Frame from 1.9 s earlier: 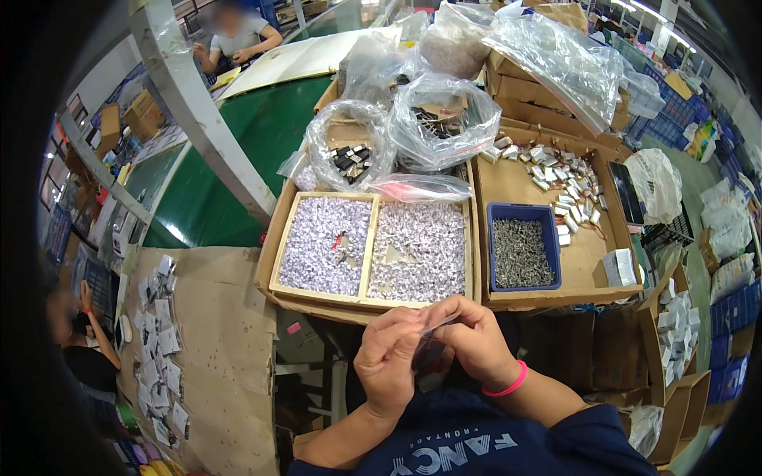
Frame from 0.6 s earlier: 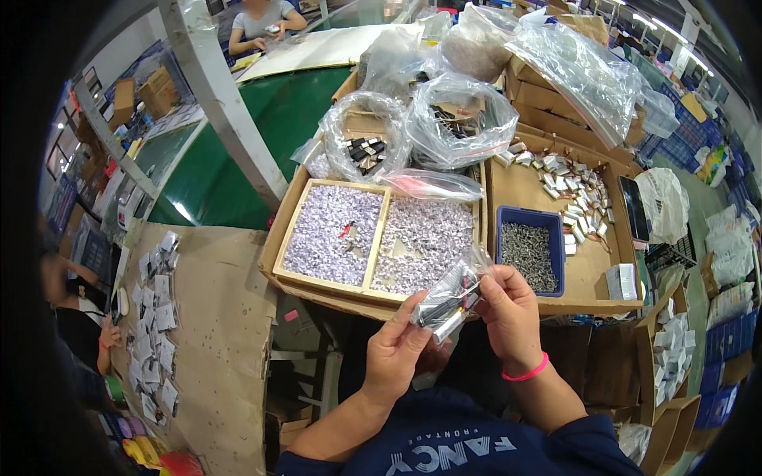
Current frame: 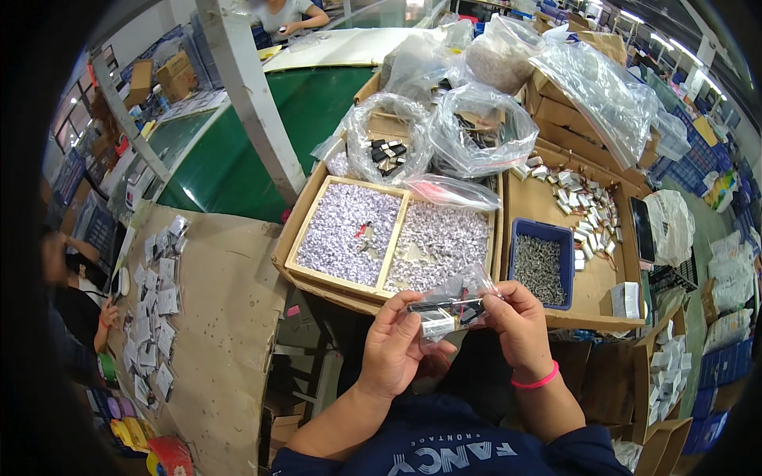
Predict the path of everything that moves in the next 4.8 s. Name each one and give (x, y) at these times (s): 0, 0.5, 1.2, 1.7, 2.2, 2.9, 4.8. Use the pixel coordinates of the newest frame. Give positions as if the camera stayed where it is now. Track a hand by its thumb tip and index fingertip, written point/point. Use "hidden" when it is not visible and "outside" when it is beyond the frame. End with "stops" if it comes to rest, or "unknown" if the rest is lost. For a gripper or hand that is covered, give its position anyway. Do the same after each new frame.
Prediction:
small clear zip bag filled with parts: (450, 309) (430, 318) (444, 346) (448, 347) (447, 355) (426, 346) (459, 334)
left hand: (407, 314)/(417, 294) (421, 322)/(407, 301) (432, 324)/(433, 316) (446, 330)/(443, 325) (444, 341)/(441, 333) (400, 318)/(405, 312) (432, 335)/(438, 326)
right hand: (487, 301)/(484, 295) (465, 312)/(463, 309) (456, 322)/(451, 318) (458, 330)/(454, 324) (463, 343)/(468, 341) (459, 340)/(455, 331) (486, 325)/(482, 318)

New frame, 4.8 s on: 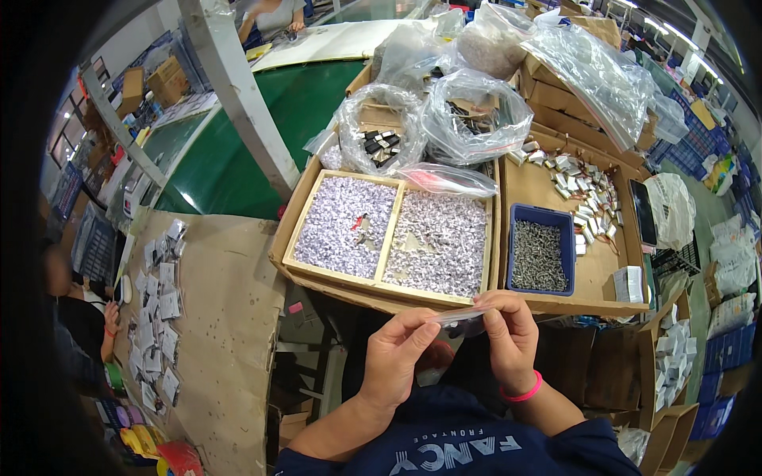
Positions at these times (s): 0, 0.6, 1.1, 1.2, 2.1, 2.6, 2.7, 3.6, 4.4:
small clear zip bag filled with parts: (460, 324) (461, 333) (455, 332) (454, 332) (445, 335) (444, 337) (444, 337) (459, 329) (454, 349)
left hand: (432, 326)/(437, 317) (454, 325)/(453, 318) (456, 330)/(453, 319) (456, 330)/(453, 319) (457, 333)/(452, 326) (455, 334)/(451, 327) (455, 335)/(450, 328) (406, 318)/(417, 312) (448, 339)/(452, 328)
right hand: (486, 314)/(482, 307) (477, 322)/(471, 315) (476, 322)/(469, 314) (475, 323)/(468, 314) (468, 326)/(466, 318) (463, 331)/(463, 325) (464, 331)/(463, 325) (500, 316)/(487, 317) (471, 344)/(466, 334)

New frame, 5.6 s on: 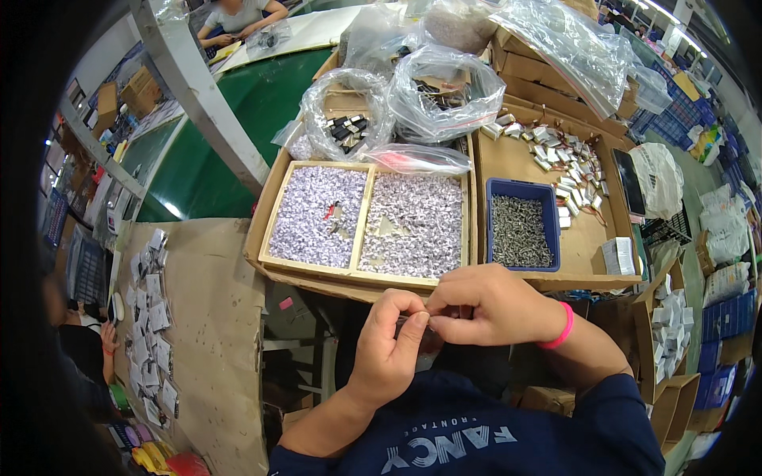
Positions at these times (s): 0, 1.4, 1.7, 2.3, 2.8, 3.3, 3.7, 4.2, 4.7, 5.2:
small clear zip bag filled with parts: (429, 333) (437, 332) (443, 333) (343, 312) (167, 335) stops
left hand: (422, 314)/(420, 313) (420, 320)/(420, 305) (434, 324)/(436, 313) (282, 334)/(292, 318) (345, 390)/(346, 354) (680, 408)/(692, 383) (699, 372)/(707, 337) (433, 372)/(448, 354) (397, 361)/(411, 347) (389, 398)/(395, 383)
right hand: (441, 325)/(440, 315) (452, 321)/(452, 311) (447, 325)/(450, 315) (405, 307)/(401, 301) (434, 346)/(424, 336) (582, 310)/(582, 299) (614, 270)/(611, 262) (436, 172)/(429, 170) (419, 152)/(419, 140) (436, 158)/(438, 160)

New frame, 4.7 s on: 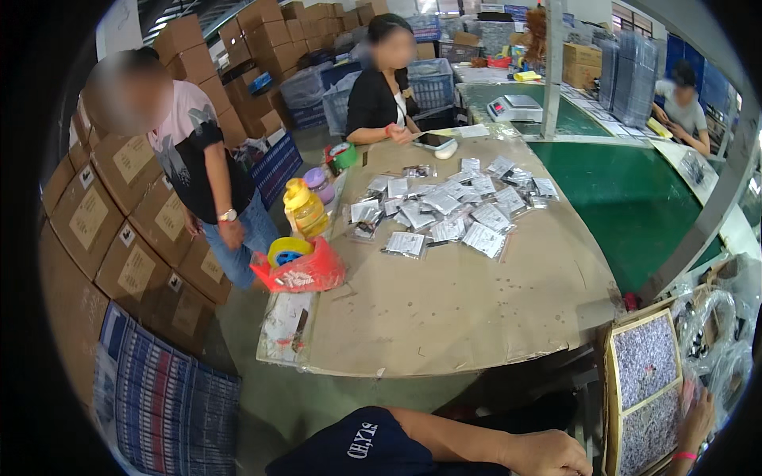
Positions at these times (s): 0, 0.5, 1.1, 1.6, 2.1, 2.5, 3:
small empty clear zip bag: hidden hidden (689, 398) outside (562, 473) (556, 462) (557, 473)
left hand: outside outside (542, 467)/(557, 462) (535, 472)/outside (554, 469)/(560, 460) (548, 467)/(540, 467) (539, 469)/(530, 472)
right hand: (690, 397)/(695, 389) (684, 408)/(682, 409) (686, 410)/(687, 409) outside outside outside outside

